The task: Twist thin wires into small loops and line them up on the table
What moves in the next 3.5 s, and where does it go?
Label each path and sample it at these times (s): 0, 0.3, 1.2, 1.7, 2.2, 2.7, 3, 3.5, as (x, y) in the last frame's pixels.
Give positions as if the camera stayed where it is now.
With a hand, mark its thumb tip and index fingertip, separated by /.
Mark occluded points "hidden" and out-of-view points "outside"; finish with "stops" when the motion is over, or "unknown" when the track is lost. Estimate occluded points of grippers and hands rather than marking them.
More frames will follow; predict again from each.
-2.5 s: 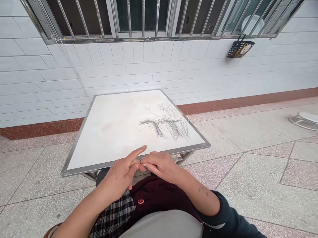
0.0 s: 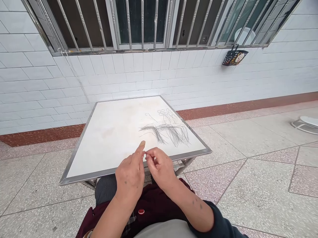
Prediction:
thin dark wire strand: (145, 153) (142, 156) (143, 159) (141, 160) (145, 161) (156, 154) (152, 158) (151, 162)
left hand: (140, 158)/(143, 144) (137, 157)/(138, 142) (138, 162)/(137, 144) (138, 163)/(135, 144) (134, 164)/(134, 147) (112, 163)/(108, 148) (125, 165)/(121, 152) (131, 170)/(128, 156)
right hand: (150, 156)/(146, 158) (147, 159)/(143, 159) (148, 162)/(143, 163) (144, 162)/(141, 163) (149, 161)/(147, 164) (158, 155)/(157, 158) (155, 158)/(152, 160) (153, 162)/(149, 163)

